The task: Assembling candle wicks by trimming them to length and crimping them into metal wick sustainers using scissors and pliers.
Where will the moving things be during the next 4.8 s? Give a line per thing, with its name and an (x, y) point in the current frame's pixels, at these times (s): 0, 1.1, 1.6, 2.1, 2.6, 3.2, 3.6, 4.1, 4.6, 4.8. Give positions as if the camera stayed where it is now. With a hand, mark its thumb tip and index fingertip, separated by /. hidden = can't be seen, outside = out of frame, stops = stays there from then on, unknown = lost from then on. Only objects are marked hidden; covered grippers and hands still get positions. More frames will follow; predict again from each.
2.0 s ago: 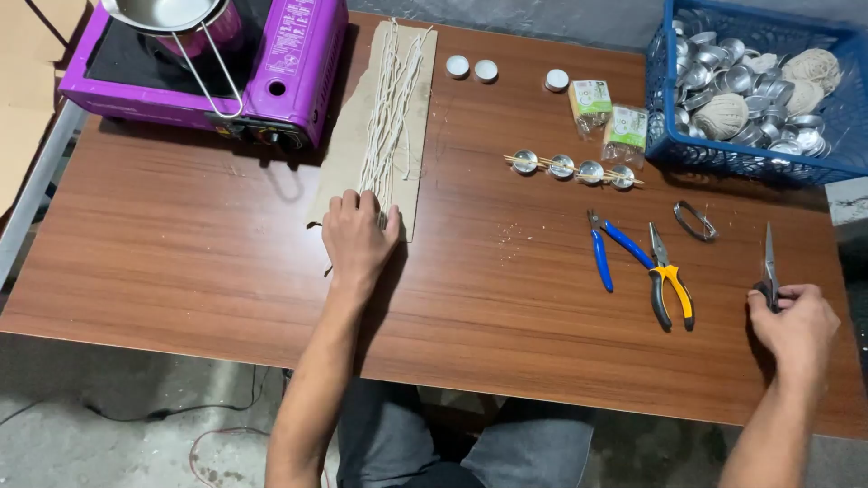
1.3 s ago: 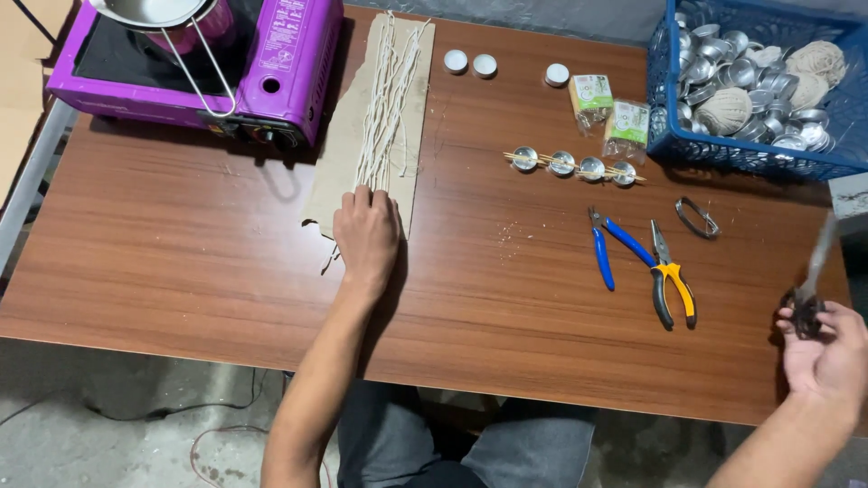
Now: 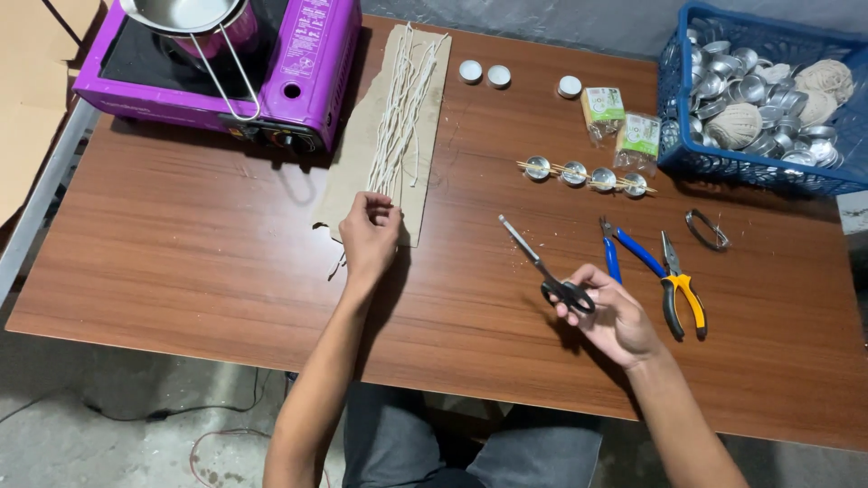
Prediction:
black-handled scissors: (545, 271) (514, 233) (472, 217) (451, 214) (451, 217) (453, 218) (517, 245) (776, 282) (753, 301) (749, 302)
long waxed wick string: (385, 198) (395, 208) (396, 211) (394, 210) (394, 210) (394, 210) (392, 215) (393, 204) stops
short wick piece: hidden hidden hidden hidden hidden hidden (400, 210) (438, 211) (473, 210) (484, 208)
left hand: (393, 212)/(387, 206) (404, 216)/(400, 208) (395, 216)/(397, 210) (396, 214)/(400, 211) (395, 214)/(400, 212) (393, 214)/(399, 212) (400, 211)/(400, 203) (437, 217)/(438, 210) (470, 220)/(473, 217) (480, 216)/(484, 215)
right hand: (588, 292)/(574, 284) (526, 265)/(525, 247) (475, 240)/(480, 230) (461, 235)/(465, 226) (462, 239)/(464, 228) (461, 241)/(466, 228) (528, 271)/(525, 248) (756, 301)/(783, 300) (742, 323)/(758, 321) (744, 327)/(754, 319)

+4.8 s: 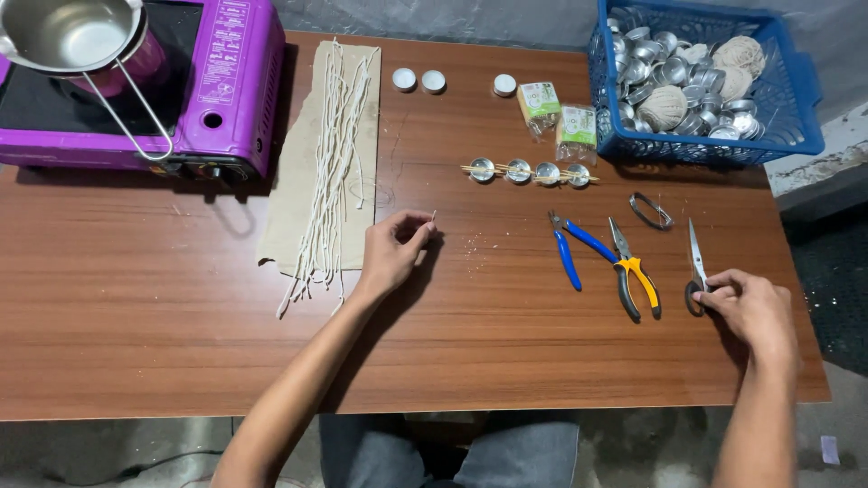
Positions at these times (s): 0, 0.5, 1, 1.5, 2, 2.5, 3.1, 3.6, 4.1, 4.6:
wooden toothpick: hidden hidden hidden hidden hidden hidden hidden (554, 139) (512, 222) (513, 220)
right hand: (699, 298)/(706, 289) (615, 202)/(615, 197) (554, 133)/(552, 129) (555, 120)/(555, 119) (549, 126)/(548, 118) (557, 124)/(557, 121) (556, 119)/(558, 119) (574, 131)/(581, 130) (510, 241)/(525, 233) (560, 139)/(563, 135)

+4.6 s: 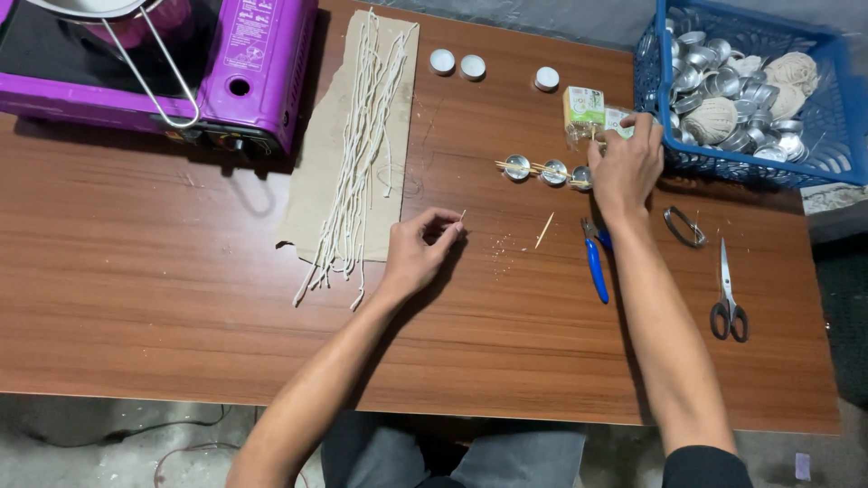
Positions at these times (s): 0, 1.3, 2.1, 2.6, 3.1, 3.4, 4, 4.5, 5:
short wick piece: (462, 216) (467, 220) (487, 238) (561, 225) (548, 251) (567, 238) (570, 237) (564, 232) hidden
wooden toothpick: (594, 134) (568, 227) (594, 244) (594, 244) (594, 244) (594, 244) (594, 244) (594, 244) (582, 251)
left hand: (459, 227)/(461, 219) (465, 228)/(470, 221) (479, 245)/(469, 234) (484, 251)/(483, 246) stops
right hand: (599, 146)/(603, 142) (543, 244)/(562, 258) (498, 235)/(495, 232) (572, 241)/(576, 241) (554, 254)/(557, 254) (577, 233)/(580, 235) (574, 236)/(575, 233) (572, 225)/(570, 218) (600, 224)/(585, 228)

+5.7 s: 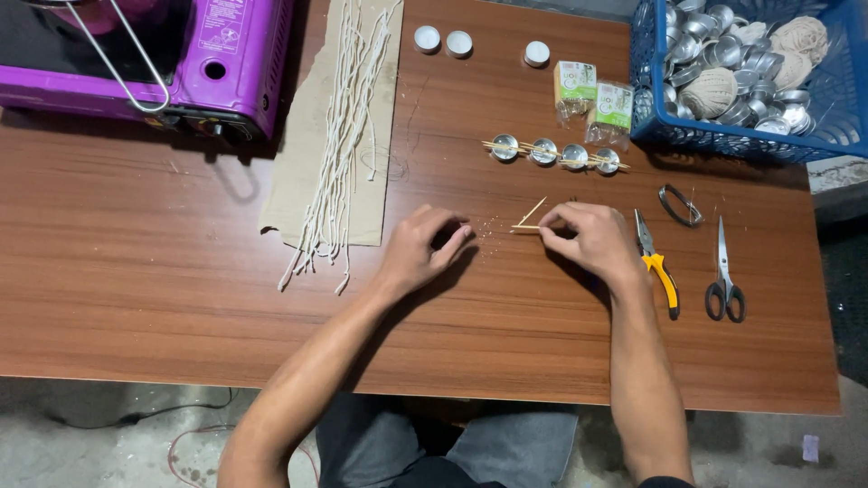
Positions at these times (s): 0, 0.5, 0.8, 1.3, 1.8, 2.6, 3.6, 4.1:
wooden toothpick: (533, 210) (533, 210) (530, 212) (514, 224) (491, 237) (489, 241) (484, 232) (486, 234)
wooden toothpick: (529, 228) (494, 237) (493, 225) (480, 219) (488, 233) (492, 233) (491, 223) (494, 224)
left hand: (468, 232)/(466, 223) (476, 243)/(477, 241) (465, 234)/(463, 232) (460, 225)/(460, 223) (470, 239)/(470, 236) (470, 238)/(473, 234) (462, 226)/(465, 226) (466, 228)/(466, 228)
right hand: (541, 232)/(546, 225) (507, 240)/(509, 238) (547, 212)/(538, 197) (529, 223)/(533, 219) (510, 237)/(514, 239) (505, 242)/(509, 247) (499, 237)/(488, 236) (500, 240)/(492, 244)

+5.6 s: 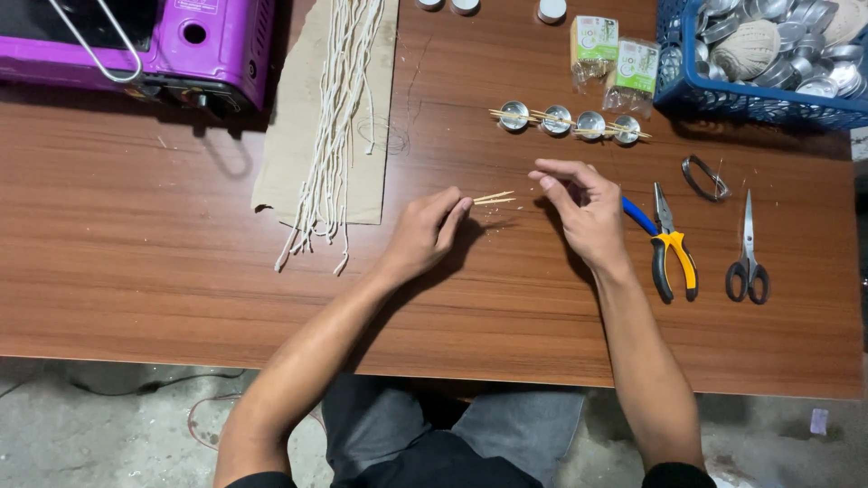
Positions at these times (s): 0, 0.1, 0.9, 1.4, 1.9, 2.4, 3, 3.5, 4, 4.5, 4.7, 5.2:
wooden toothpick: (494, 202) (494, 202) (488, 207) (484, 213) (486, 215) (494, 217) (487, 222) stops
wooden toothpick: (492, 197) (493, 197) (488, 202) (483, 209) (486, 211) (494, 213) (487, 218) stops
left hand: (468, 202)/(457, 222) (468, 204)/(458, 222) (472, 206)/(461, 225) (472, 209)/(461, 227) (475, 212)/(466, 228) (476, 220)/(486, 214) stops
right hand: (537, 180)/(533, 161) (535, 181)/(537, 160) (500, 204)/(501, 190) (492, 214)/(491, 208) (497, 220)/(495, 218) (501, 222)/(498, 218) (494, 222)/(492, 222) (486, 225)/(482, 217) (492, 222)/(486, 218) (494, 218)/(487, 218) (490, 220)/(482, 214) (488, 221)/(490, 221)

